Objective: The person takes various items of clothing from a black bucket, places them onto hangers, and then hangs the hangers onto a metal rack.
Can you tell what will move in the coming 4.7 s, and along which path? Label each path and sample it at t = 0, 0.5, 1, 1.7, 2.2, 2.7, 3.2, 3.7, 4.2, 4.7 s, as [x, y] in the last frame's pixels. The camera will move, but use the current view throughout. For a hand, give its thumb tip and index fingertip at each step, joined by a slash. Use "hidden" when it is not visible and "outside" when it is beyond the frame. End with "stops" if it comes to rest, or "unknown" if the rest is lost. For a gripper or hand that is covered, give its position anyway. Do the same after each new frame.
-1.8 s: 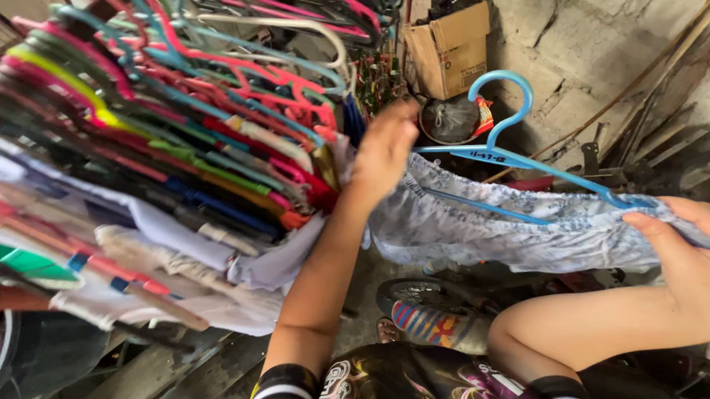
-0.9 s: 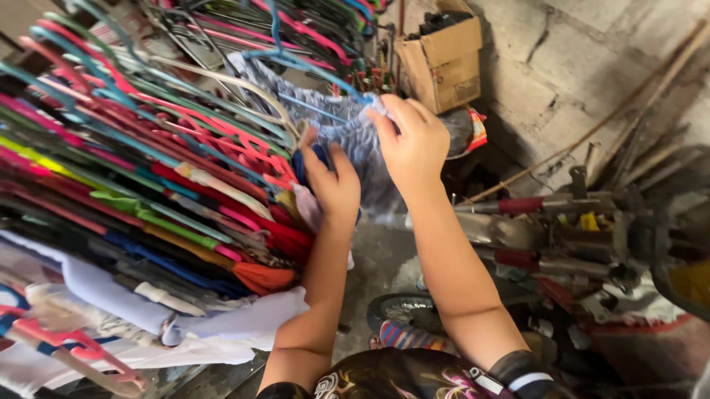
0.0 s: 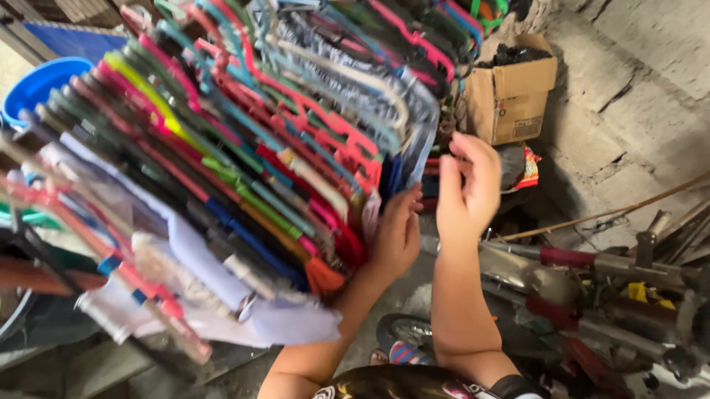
white shirt with cartoon print: hidden outside outside [38, 298] outside outside outside [89, 371] outside [120, 396]
left hand: [413, 215]/[417, 186] [344, 363]/[349, 346] outside outside outside outside outside/[1, 334] [48, 355]/[30, 335] outside/[75, 390] [88, 381]/[101, 375]
right hand: [439, 163]/[454, 143] outside outside [47, 296]/[15, 270] outside [0, 211]/outside [15, 298]/[4, 294] [138, 335]/[141, 315] [174, 340]/[165, 336] [178, 330]/[166, 320]

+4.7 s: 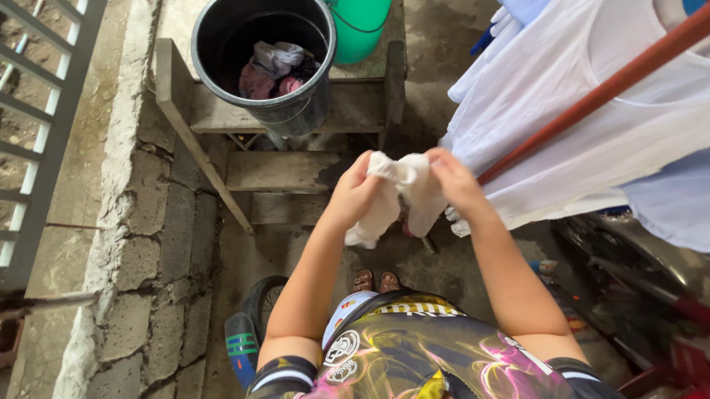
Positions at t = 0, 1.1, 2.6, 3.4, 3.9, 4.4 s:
white shirt with cartoon print: [396, 196] [421, 215] [618, 371] [674, 317] outside outside
left hand: [386, 170]/[389, 171] [377, 205]/[366, 192] [491, 268]/[516, 258] [528, 262]/[547, 232] outside outside
right hand: [437, 165]/[426, 151] [487, 191]/[469, 188] [632, 338]/[660, 329] [637, 277]/[663, 263] outside outside

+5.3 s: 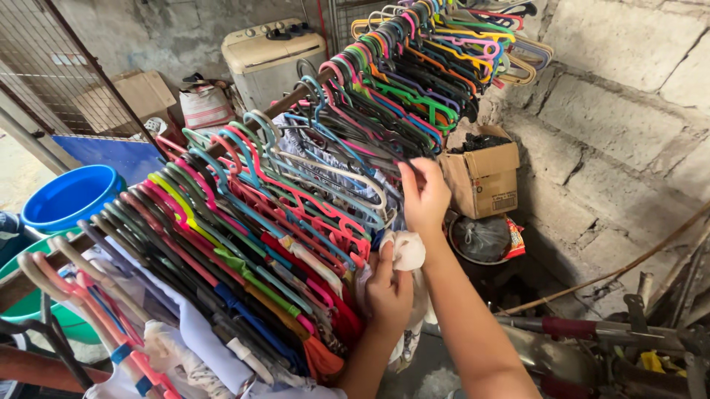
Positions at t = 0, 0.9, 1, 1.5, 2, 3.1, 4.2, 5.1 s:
white shirt with cartoon print: [402, 277] [361, 397] outside outside outside outside outside outside
black plastic hanger: [372, 144] outside outside outside outside outside outside outside
left hand: [403, 265]/[391, 242] [373, 348]/[355, 301] [353, 365]/[349, 325] outside outside outside outside outside
right hand: [401, 167]/[412, 165] [564, 352]/[555, 348] [541, 379]/[530, 374] outside outside outside outside outside

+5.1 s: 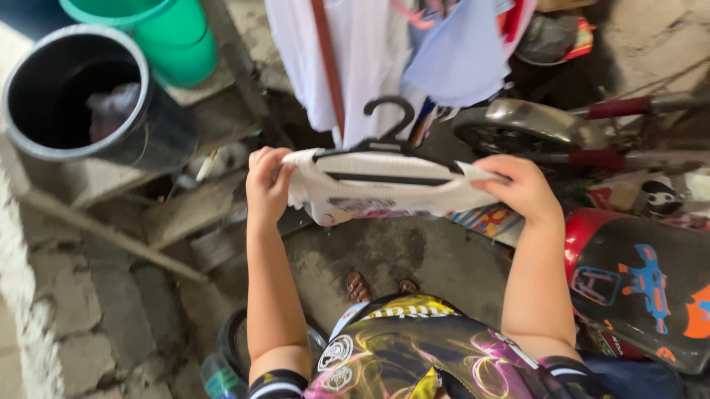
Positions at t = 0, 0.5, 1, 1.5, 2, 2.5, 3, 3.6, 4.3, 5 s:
white shirt with cartoon print: [383, 194] [551, 219] [630, 160] outside outside outside outside outside hidden hidden
black plastic hanger: [383, 157] [544, 156] outside outside outside outside outside hidden hidden hidden
black bucket: [87, 98] [87, 98] [87, 98] [87, 98] [87, 98] [87, 98] [87, 98] [87, 98] [87, 98] [104, 93]
left hand: [296, 164]/[292, 156] [436, 135]/[441, 112] [558, 85]/[573, 73] outside outside outside outside [484, 102]/[488, 96] [269, 217]/[272, 210] [139, 151]/[128, 165]
right hand: [478, 186]/[477, 168] [656, 258]/[673, 255] outside outside outside outside outside [538, 61]/[545, 46] [205, 195]/[195, 188] [155, 125]/[176, 120]

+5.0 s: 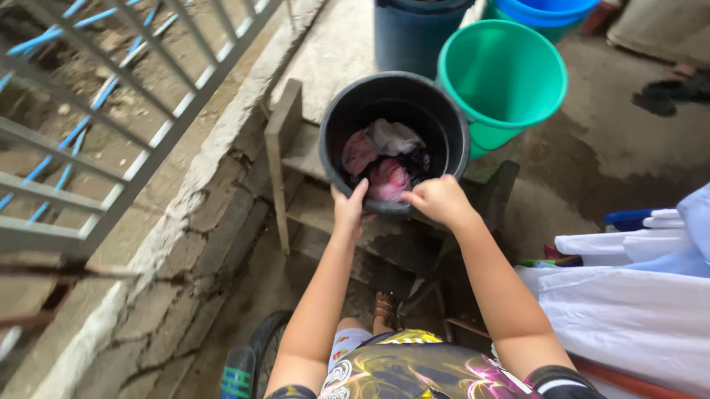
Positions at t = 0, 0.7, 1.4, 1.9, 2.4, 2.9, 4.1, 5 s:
black bucket: [394, 142] [434, 164] [453, 163] stops
small white tank top with blue trim: [395, 137] [395, 137] [447, 147] [449, 149] [451, 160] [439, 179] [313, 267] [436, 363]
left hand: [366, 192]/[343, 182] [379, 193]/[368, 169] [392, 161]/[382, 134] [420, 165]/[416, 142] [445, 149]/[443, 134] [427, 170]/[422, 167] [328, 239]/[326, 246] [426, 376]/[434, 328]
right hand: [403, 197]/[418, 203] [492, 200]/[509, 197] [448, 166]/[454, 148] [461, 162]/[465, 147] [471, 195]/[473, 164] [448, 174]/[454, 176] [307, 299]/[311, 287] [477, 335]/[477, 331]

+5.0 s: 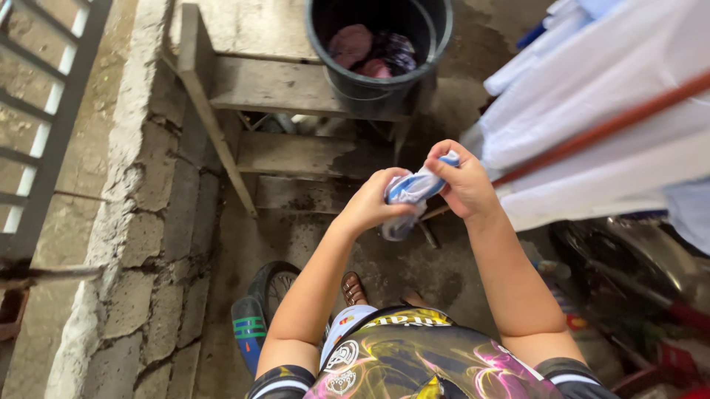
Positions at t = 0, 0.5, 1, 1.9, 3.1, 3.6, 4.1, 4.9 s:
small white tank top with blue trim: [413, 194] [486, 234] [541, 277] [540, 273] [510, 257] [520, 265] [510, 258] [621, 277]
left hand: [409, 215]/[403, 174] [461, 214]/[455, 190] [538, 288]/[558, 239] [506, 271]/[509, 264] [497, 226]/[497, 187] [517, 233]/[525, 197] [528, 244]/[536, 208] [591, 261]/[618, 242]
right hand: [439, 155]/[438, 156] [540, 226]/[548, 210] [548, 258]/[521, 246] [621, 255]/[613, 256] [580, 264]/[560, 259] [582, 273]/[578, 262] [563, 273]/[577, 262] [688, 290]/outside

